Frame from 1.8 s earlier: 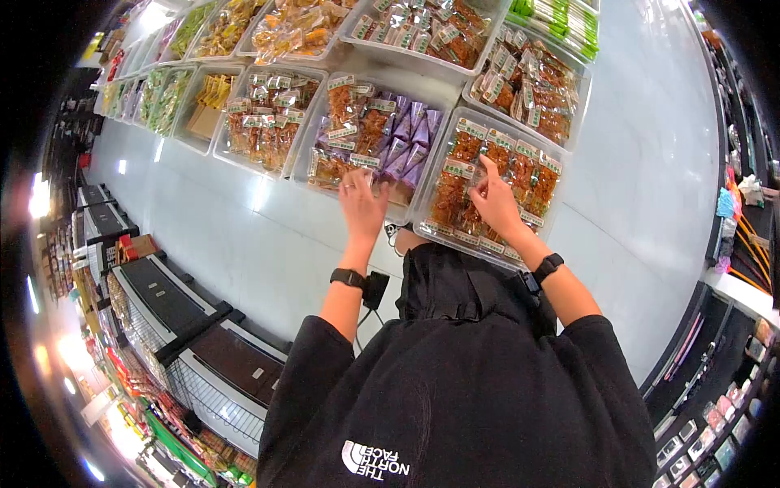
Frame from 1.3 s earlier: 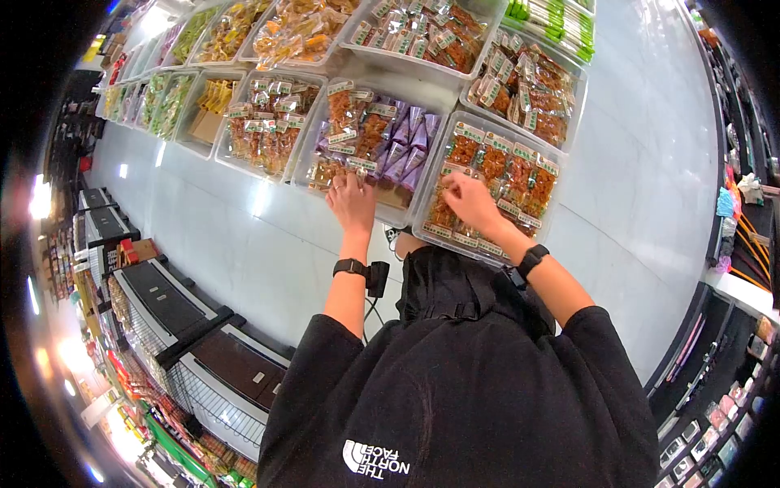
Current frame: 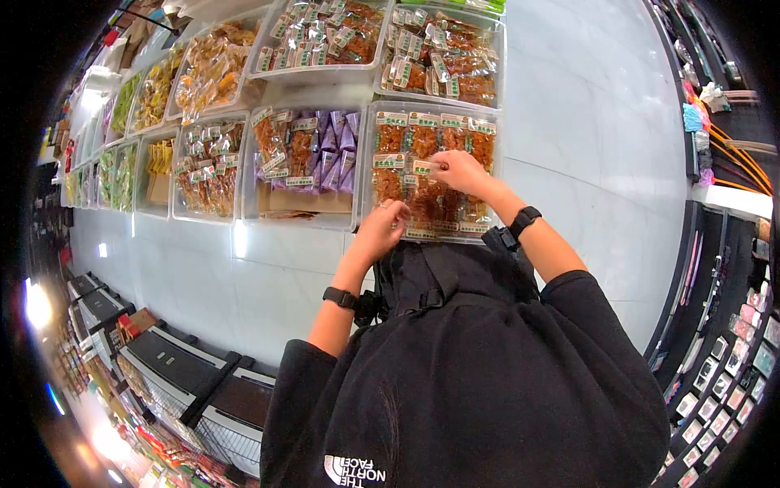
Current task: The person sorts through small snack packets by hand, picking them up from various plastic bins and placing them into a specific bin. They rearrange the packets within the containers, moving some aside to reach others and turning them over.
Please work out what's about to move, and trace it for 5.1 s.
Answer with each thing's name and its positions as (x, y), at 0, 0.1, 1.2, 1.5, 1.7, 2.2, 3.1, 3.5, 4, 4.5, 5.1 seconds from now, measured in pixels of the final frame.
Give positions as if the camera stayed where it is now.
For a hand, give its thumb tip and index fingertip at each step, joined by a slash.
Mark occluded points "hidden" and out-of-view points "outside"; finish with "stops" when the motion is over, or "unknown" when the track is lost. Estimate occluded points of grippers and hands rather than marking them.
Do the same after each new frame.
clear packet of red-brown snack: (267, 138) (267, 138) (267, 138) (267, 138) (265, 134) (279, 141) (455, 183) (450, 186) (458, 174) stops
left hand: (403, 218)/(404, 211) (401, 218)/(403, 210) (304, 171)/(299, 163) (281, 158)/(262, 150) (284, 156)/(267, 153) (302, 167)/(299, 170) (450, 224)/(453, 220) (443, 227)/(450, 221) (367, 186)/(369, 182) (300, 166)/(283, 158) (287, 159)/(258, 146)
right hand: (431, 167)/(434, 163) (428, 161)/(431, 158) (417, 165)/(413, 157) (359, 168)/(358, 166) (337, 174)/(336, 171) (342, 151)/(341, 156) (457, 152)/(457, 147) (457, 155)/(455, 149) (459, 152)/(457, 148) (355, 170)/(351, 164) (348, 173)/(346, 165)

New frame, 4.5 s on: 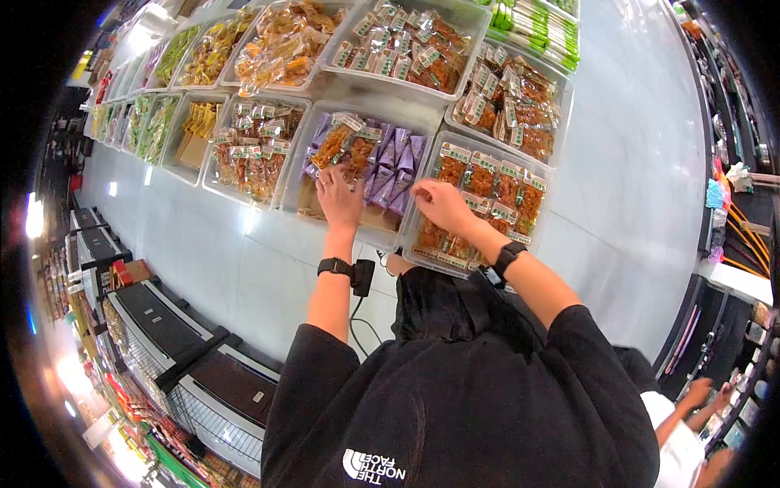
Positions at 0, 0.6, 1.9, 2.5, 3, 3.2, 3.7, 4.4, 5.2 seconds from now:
clear packet of red-brown snack: (331, 145) (336, 143) (495, 268) (494, 293) (529, 247) (530, 250) (527, 249) (525, 247) (521, 243)
left hand: (357, 177)/(342, 165) (343, 165)/(314, 143) (473, 230)/(474, 221) (491, 240)/(491, 243) (511, 231)/(511, 233) (501, 261)/(500, 246) (500, 265)/(512, 257) (499, 266)/(514, 264) (494, 266)/(511, 268)
right hand: (415, 198)/(412, 191) (404, 197)/(404, 188) (500, 273)/(498, 248) (492, 261)/(477, 249) (543, 216)/(544, 210) (542, 226)/(543, 219) (541, 227)/(540, 220) (541, 227)/(539, 224) (539, 222)/(538, 212)

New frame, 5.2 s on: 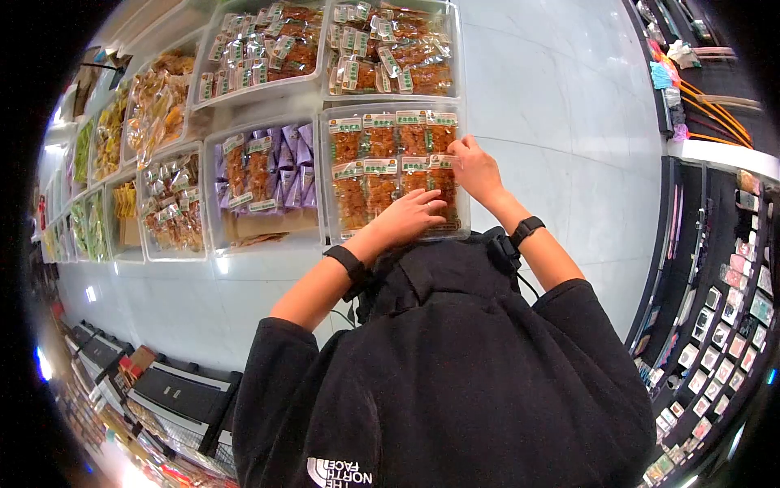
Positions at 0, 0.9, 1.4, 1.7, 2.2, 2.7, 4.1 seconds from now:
clear packet of red-brown snack: (235, 170) (235, 170) (235, 170) (236, 172) (307, 175) (348, 153) (336, 158)
left hand: (428, 220)/(447, 215) (259, 192)/(247, 185) (238, 196)/(224, 200) (231, 199)/(230, 199) (312, 210)/(313, 207) (337, 185)/(335, 191) (266, 185)/(248, 185)
right hand: (459, 157)/(454, 147) (372, 161)/(364, 147) (298, 198)/(294, 193) (298, 194)/(297, 190) (316, 150)/(313, 147) (358, 132)/(369, 117) (329, 150)/(329, 136)

